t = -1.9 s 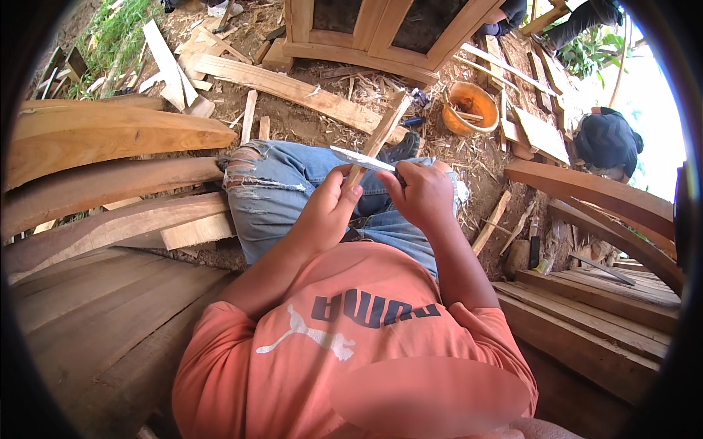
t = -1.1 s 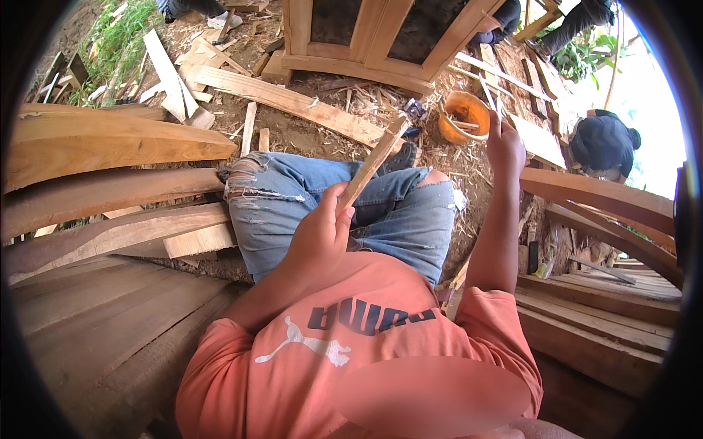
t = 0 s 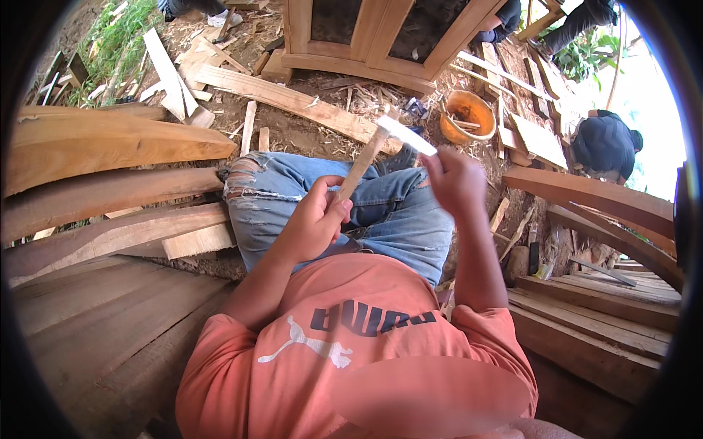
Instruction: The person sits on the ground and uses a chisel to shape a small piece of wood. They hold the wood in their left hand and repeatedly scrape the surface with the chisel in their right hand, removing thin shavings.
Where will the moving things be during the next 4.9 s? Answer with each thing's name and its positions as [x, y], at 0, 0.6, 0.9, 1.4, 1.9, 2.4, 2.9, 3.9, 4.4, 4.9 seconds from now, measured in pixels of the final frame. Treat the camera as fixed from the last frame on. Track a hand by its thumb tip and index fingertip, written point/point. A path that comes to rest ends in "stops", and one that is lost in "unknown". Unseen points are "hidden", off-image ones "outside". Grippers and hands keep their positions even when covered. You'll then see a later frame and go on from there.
narrow wooden stick: [360, 166] [377, 180] [370, 161] [373, 153] [351, 161] [364, 161] [356, 154] [367, 151] [365, 159] [363, 169]
knife with dark handle: [420, 145] [486, 114] [376, 177] [409, 137] [403, 153] [398, 146] [428, 127] [369, 172] [419, 127] [402, 131]
left hand: [346, 201]/[349, 192] [355, 216]/[353, 198] [349, 201]/[346, 184] [354, 193]/[350, 172] [340, 198]/[335, 181] [346, 197]/[344, 184] [340, 195]/[338, 181] [347, 195]/[349, 177] [353, 195]/[352, 175] [348, 201]/[347, 179]
right hand: [418, 156]/[440, 170] [488, 119]/[489, 136] [376, 185]/[405, 196] [408, 144]/[438, 154] [404, 164]/[425, 176] [397, 155]/[426, 168] [430, 140]/[442, 151] [370, 183]/[400, 192] [417, 133]/[444, 146] [404, 136]/[425, 145]

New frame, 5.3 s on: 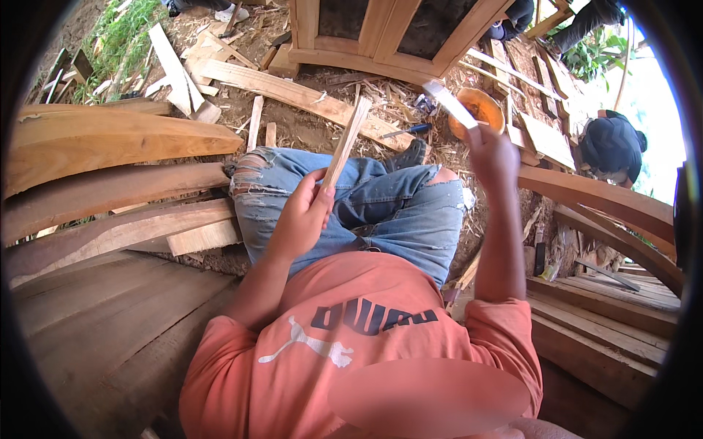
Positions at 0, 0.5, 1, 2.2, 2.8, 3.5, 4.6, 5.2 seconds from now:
narrow wooden stick: [344, 148] [372, 149] [357, 154] [372, 165] [372, 163] [361, 159] [375, 158] [375, 160]
knife with dark handle: [461, 115] [386, 164] [455, 112] [391, 167] [380, 173] [421, 132] [384, 169] [382, 174]
left hand: [332, 190]/[335, 175] [359, 191]/[358, 179] [349, 194]/[347, 181] [359, 205]/[358, 186] [357, 202]/[359, 185] [351, 201]/[352, 184] [358, 201]/[364, 184] [358, 206]/[362, 186]
right hand: [464, 126]/[472, 140] [380, 173]/[412, 184] [455, 123]/[463, 135] [387, 175]/[417, 182] [378, 184]/[408, 192] [422, 146]/[441, 164] [381, 181]/[410, 190] [383, 185]/[411, 194]

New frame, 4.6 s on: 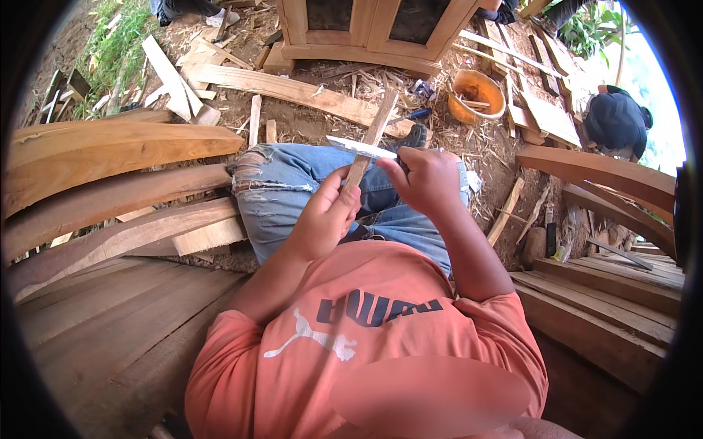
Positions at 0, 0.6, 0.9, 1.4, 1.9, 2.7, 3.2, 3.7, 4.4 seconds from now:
narrow wooden stick: [369, 144] [369, 145] [369, 142] [378, 148] [384, 173] [374, 159] [367, 164] [376, 177] [376, 164]
knife with dark handle: [380, 154] [378, 159] [398, 131] [385, 155] [504, 82] [427, 120] [386, 156] [510, 88] [378, 172]
left hand: [355, 188]/[361, 170] [355, 192]/[359, 172] [360, 194]/[359, 170] [357, 194]/[363, 178] [355, 205]/[358, 184] [357, 200]/[357, 177] [354, 201]/[352, 181] [354, 216]/[352, 192] [358, 198]/[365, 185]
right hand: [377, 166]/[408, 173] [379, 169]/[409, 177] [418, 126]/[441, 136] [389, 161]/[418, 169] [489, 95]/[493, 113] [448, 118]/[462, 132] [389, 163]/[417, 172] [495, 96]/[497, 110] [379, 180]/[403, 191]

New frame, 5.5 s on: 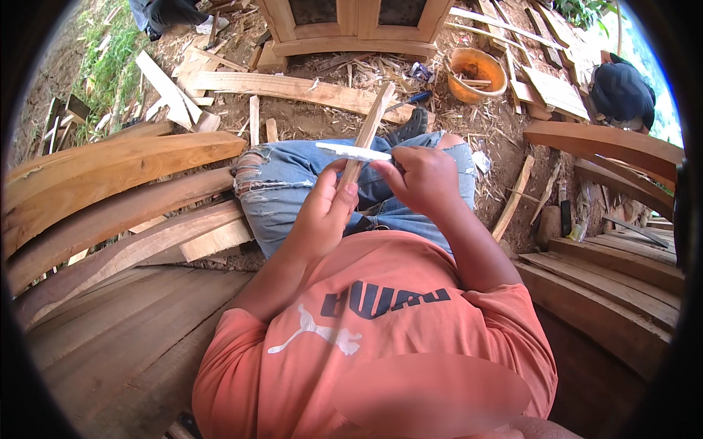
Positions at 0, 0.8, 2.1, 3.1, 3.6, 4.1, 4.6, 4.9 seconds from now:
narrow wooden stick: [365, 139] [356, 136] [359, 154] [363, 163] [380, 172] [367, 158] [364, 161] [353, 167]
knife with dark handle: [372, 155] [386, 125] [403, 108] [388, 148] [487, 72] [424, 104] [391, 145] [481, 77]
left hand: [352, 183]/[355, 162] [346, 181]/[348, 156] [346, 195]/[343, 169] [346, 171]/[369, 166] [352, 204]/[374, 194] [344, 186]/[368, 179] [341, 190]/[365, 179] [335, 193]/[355, 183]
right hand: [373, 167]/[403, 173] [385, 132]/[420, 136] [413, 109]/[434, 118] [389, 156]/[416, 166] [485, 83]/[486, 99] [426, 117]/[445, 131] [392, 153]/[422, 162] [478, 90]/[476, 107]

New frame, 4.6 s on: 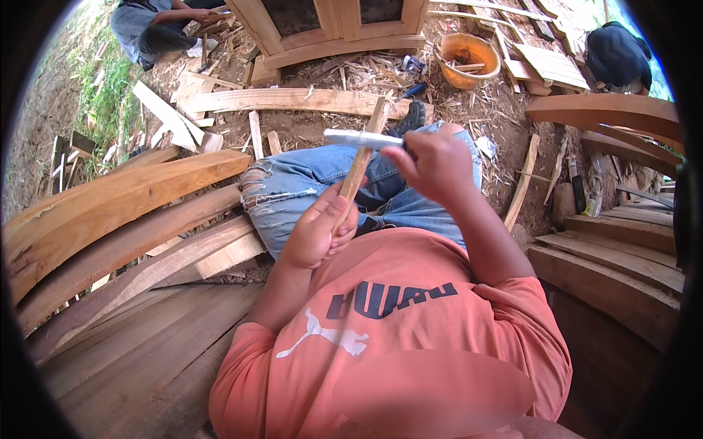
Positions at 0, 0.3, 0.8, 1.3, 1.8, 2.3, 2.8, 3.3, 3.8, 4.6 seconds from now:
narrow wooden stick: [359, 162] [349, 169] [308, 155] [290, 161] [329, 150] [380, 168] [363, 141] [373, 142] [365, 157] [366, 138]
knife with dark handle: [384, 143] [467, 61] [385, 172] [404, 120] [431, 105] [441, 86] [386, 144] [387, 150] [519, 51] [383, 143]
left hand: [339, 194]/[363, 181] [334, 198]/[355, 185] [309, 166]/[314, 152] [314, 171]/[309, 155] [308, 170]/[311, 163] [345, 200]/[358, 200] [357, 174]/[369, 178] [364, 183]/[372, 186] [348, 197]/[356, 198] [356, 182]/[366, 184]
right hand: [386, 151]/[418, 156] [466, 75]/[468, 93] [375, 164]/[387, 180] [380, 156]/[377, 153] [406, 145]/[404, 137] [432, 122]/[428, 109] [393, 149]/[415, 149] [388, 154]/[418, 156] [505, 63]/[501, 84] [383, 150]/[412, 156]

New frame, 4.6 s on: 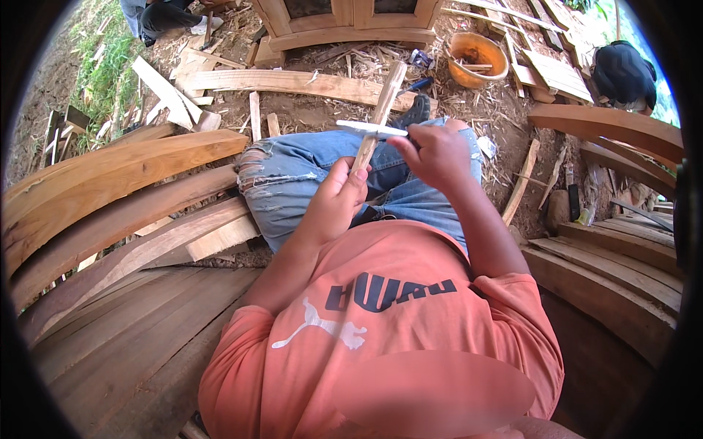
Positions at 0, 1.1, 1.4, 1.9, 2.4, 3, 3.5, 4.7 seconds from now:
narrow wooden stick: [376, 125] [378, 129] [361, 131] [371, 121] [359, 117] [353, 121] [378, 133] [361, 125]
knife with dark handle: [391, 132] [410, 106] [466, 63] [387, 138] [371, 143] [420, 73] [462, 50] [458, 60]
left hand: [362, 168]/[371, 172] [366, 177]/[376, 175] [356, 183]/[366, 179] [362, 172]/[370, 170] [345, 164]/[364, 164] [345, 172]/[362, 171] [356, 184]/[361, 178] [344, 180]/[352, 179]
right hand: [391, 139]/[419, 148] [425, 116]/[442, 124] [471, 82]/[476, 98] [397, 137]/[420, 141] [380, 147]/[406, 150] [427, 87]/[439, 100] [456, 69]/[467, 83] [463, 78]/[471, 95]

